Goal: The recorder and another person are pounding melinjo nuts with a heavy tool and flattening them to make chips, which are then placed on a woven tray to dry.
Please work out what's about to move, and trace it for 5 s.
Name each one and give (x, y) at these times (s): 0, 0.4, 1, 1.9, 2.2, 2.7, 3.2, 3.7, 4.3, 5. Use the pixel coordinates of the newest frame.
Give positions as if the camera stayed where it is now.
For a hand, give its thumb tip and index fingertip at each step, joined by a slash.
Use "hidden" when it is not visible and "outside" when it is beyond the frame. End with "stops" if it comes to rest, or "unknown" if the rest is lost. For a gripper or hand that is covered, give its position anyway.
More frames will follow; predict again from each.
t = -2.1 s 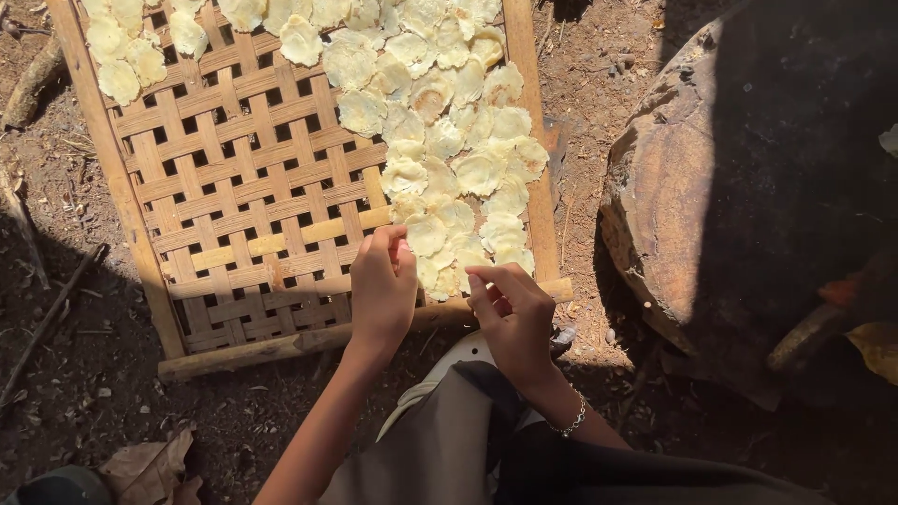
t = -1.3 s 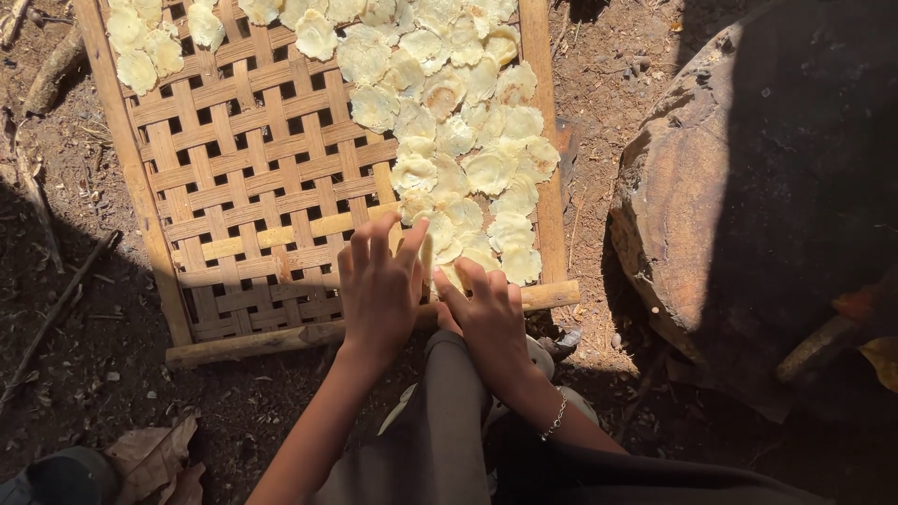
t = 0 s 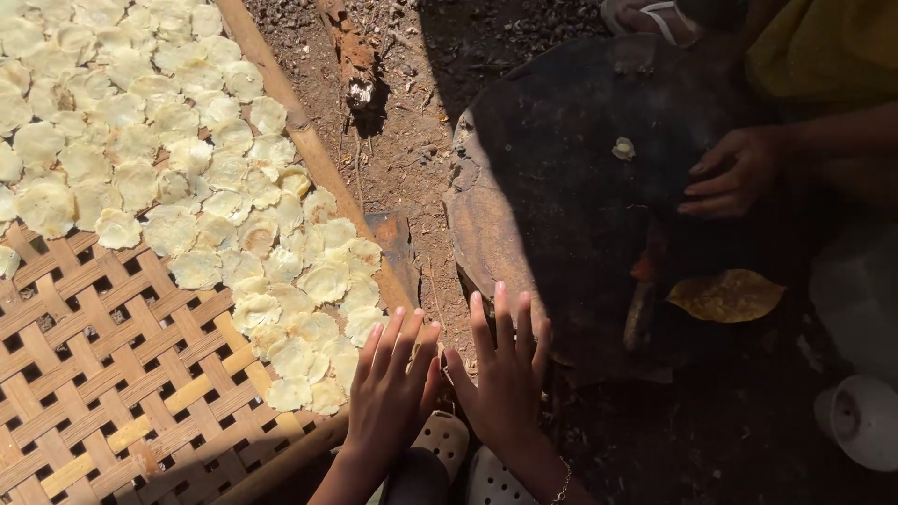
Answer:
wooden-handled scraper with red binding: (644, 276) (644, 276) (644, 276) (644, 276) (644, 276) (644, 276) (644, 276) (644, 276) (619, 281) (611, 264)
left hand: (436, 360)/(431, 324) (541, 350)/(543, 297) (560, 353)/(558, 295) (573, 312)/(583, 259) (581, 315)/(585, 260) (576, 317)/(553, 321) (574, 309)/(552, 310) (571, 310)/(574, 263) (570, 308)/(570, 256) (587, 312)/(586, 259)
right hand: (446, 350)/(477, 296) (560, 342)/(609, 303) (584, 337)/(627, 301) (587, 313)/(631, 274) (592, 311)/(637, 275) (593, 319)/(636, 284) (608, 313)/(623, 292) (615, 324)/(661, 291) (622, 325)/(654, 289) (610, 297)/(637, 268)

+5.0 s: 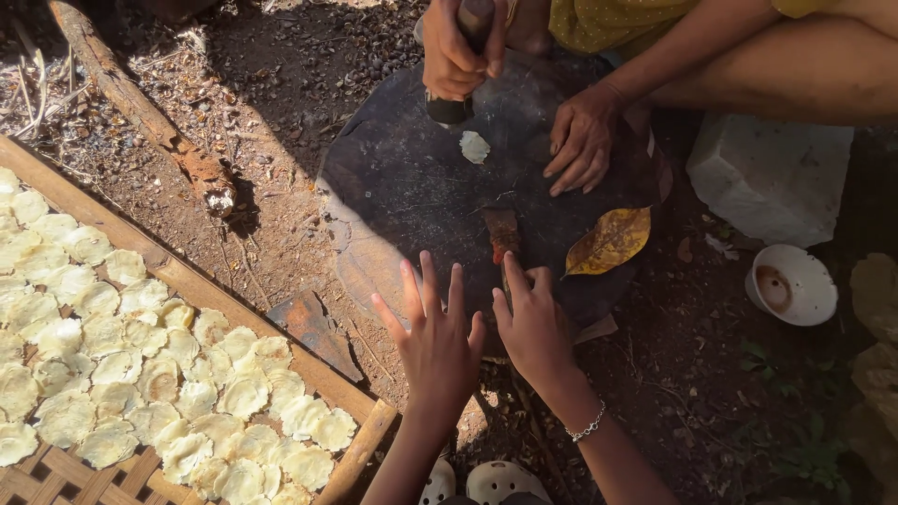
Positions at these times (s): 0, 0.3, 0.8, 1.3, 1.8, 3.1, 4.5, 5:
wooden-handled scraper with red binding: (505, 255) (493, 242) (482, 225) (486, 222) (484, 211) (475, 208) (473, 184) (467, 173)
flattened pale melinjo chip: (474, 146) (474, 146) (474, 146) (474, 146) (474, 146) (474, 146) (461, 131) (460, 135)
left hand: (479, 314)/(455, 268) (478, 315)/(432, 266) (501, 323)/(450, 271) (470, 302)/(437, 253) (475, 274)/(476, 210) (471, 230)/(424, 184) (456, 248)/(427, 215) (465, 250)/(437, 221)
right hand: (496, 291)/(511, 254) (491, 276)/(506, 242) (479, 257)/(491, 223) (480, 252)/(494, 219) (483, 258)/(494, 214) (475, 231)/(483, 200) (479, 218)/(485, 180) (470, 196)/(474, 164)

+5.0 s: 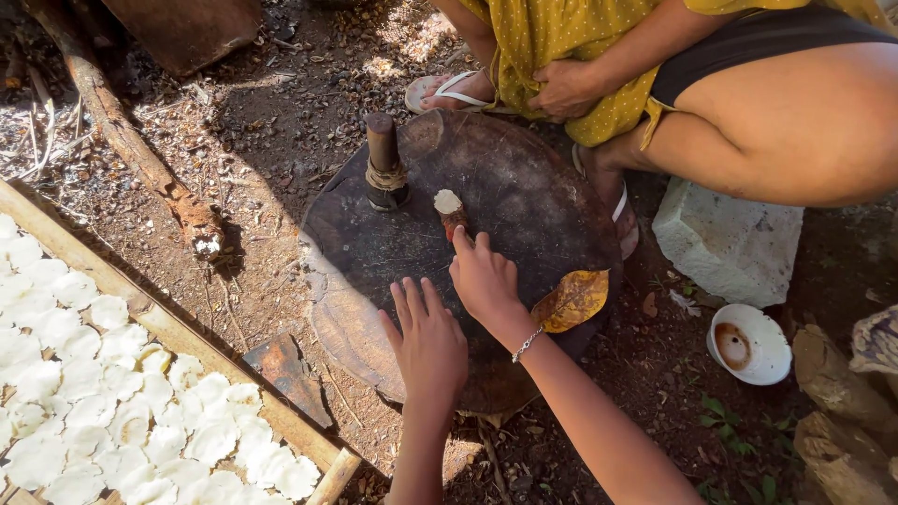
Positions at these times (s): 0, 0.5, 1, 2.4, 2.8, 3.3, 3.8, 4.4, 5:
wooden-handled scraper with red binding: (456, 231) (469, 283) (502, 334) (487, 311) stops
flattened pale melinjo chip: (446, 202) (458, 251) (445, 330) hidden (419, 427) (353, 450) outside outside outside
left hand: (446, 312)/(422, 282) (434, 319)/(411, 278) (435, 351)/(421, 323) (435, 397)/(424, 368) (416, 434)/(408, 416) (337, 454)/(359, 444) outside outside outside
right hand: (455, 257)/(461, 226) (478, 322)/(483, 289) (518, 384)/(519, 347) (423, 359)/(419, 325) (425, 431)/(418, 386) (350, 449)/(354, 438) outside outside outside

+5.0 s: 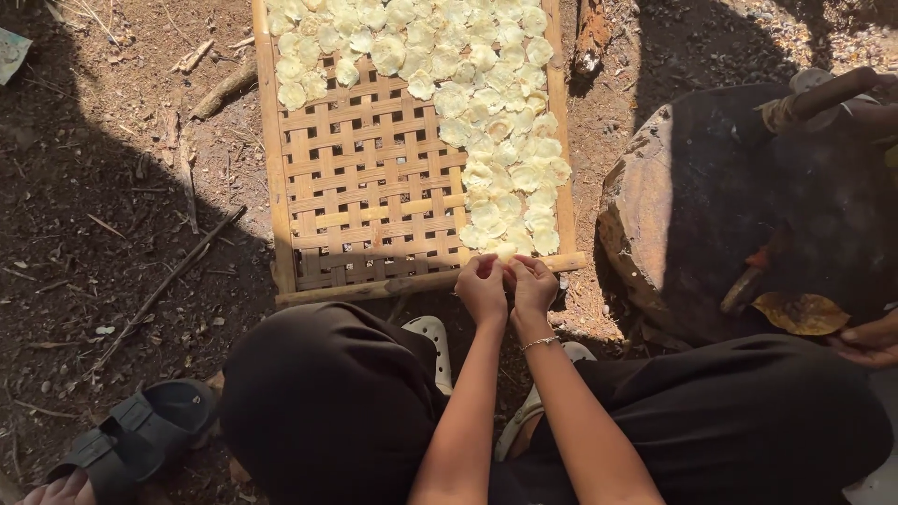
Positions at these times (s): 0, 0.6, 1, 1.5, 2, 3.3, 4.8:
left hand: (496, 260)/(495, 257) (495, 246)/(489, 237) (499, 247)/(493, 219) (500, 240)/(484, 214) (534, 216)/(533, 157) outside outside
right hand: (512, 259)/(515, 256) (523, 209)/(521, 206) (527, 239)/(535, 207) (518, 240)/(521, 200) (538, 219)/(576, 165) outside outside

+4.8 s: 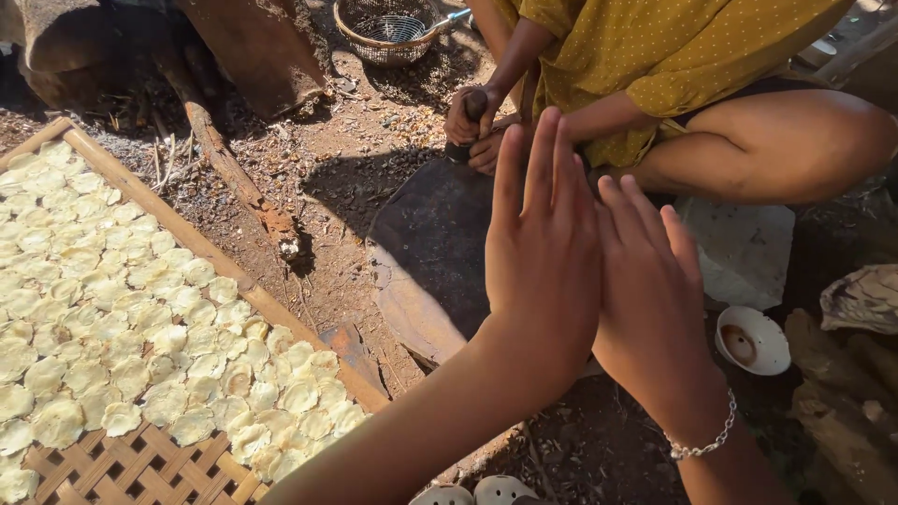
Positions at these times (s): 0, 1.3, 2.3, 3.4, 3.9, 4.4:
left hand: (589, 249)/(581, 165) (516, 380)/(502, 299) (508, 400)/(499, 304) (611, 316)/(594, 211) (572, 334)/(544, 280) (559, 332)/(519, 295)
right hand: (580, 264)/(590, 193) (509, 353)/(509, 287) (506, 363)/(511, 290) (590, 296)/(605, 195) (576, 343)/(560, 283) (555, 339)/(543, 277)

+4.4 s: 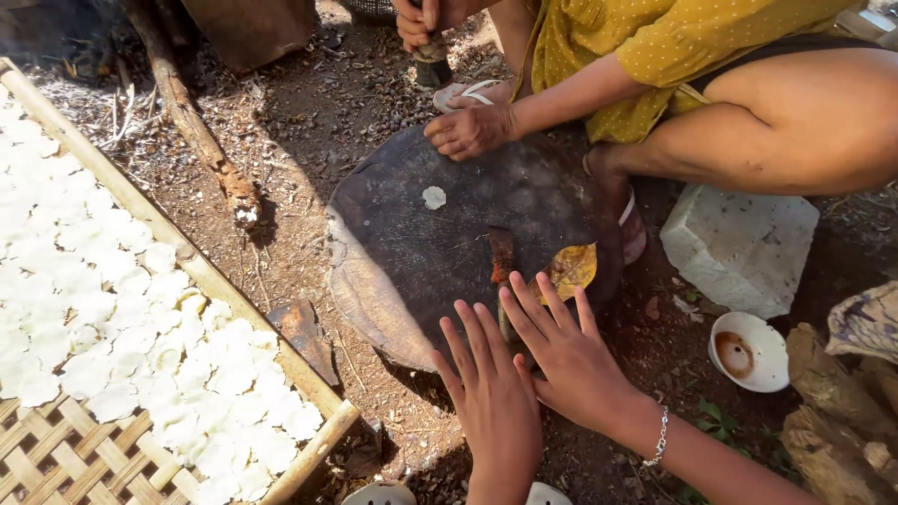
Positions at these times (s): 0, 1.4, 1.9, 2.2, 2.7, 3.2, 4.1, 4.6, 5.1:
wooden-handled scraper with red binding: (502, 274) (502, 274) (489, 271) (488, 274) (482, 293) (467, 267) (480, 187) (445, 269) (440, 275)
left hand: (521, 355)/(477, 308) (486, 353)/(452, 323) (489, 329)/(468, 298) (502, 322)/(490, 296) (496, 317)/(501, 302) (512, 330)/(514, 314) stops
right hand: (516, 362)/(505, 291) (500, 356)/(506, 303) (499, 322)/(497, 278) (507, 317)/(516, 277) (523, 330)/(535, 316) (520, 316)/(536, 307) (514, 272)/(539, 257) (502, 328)/(516, 309) (495, 339)/(510, 321)

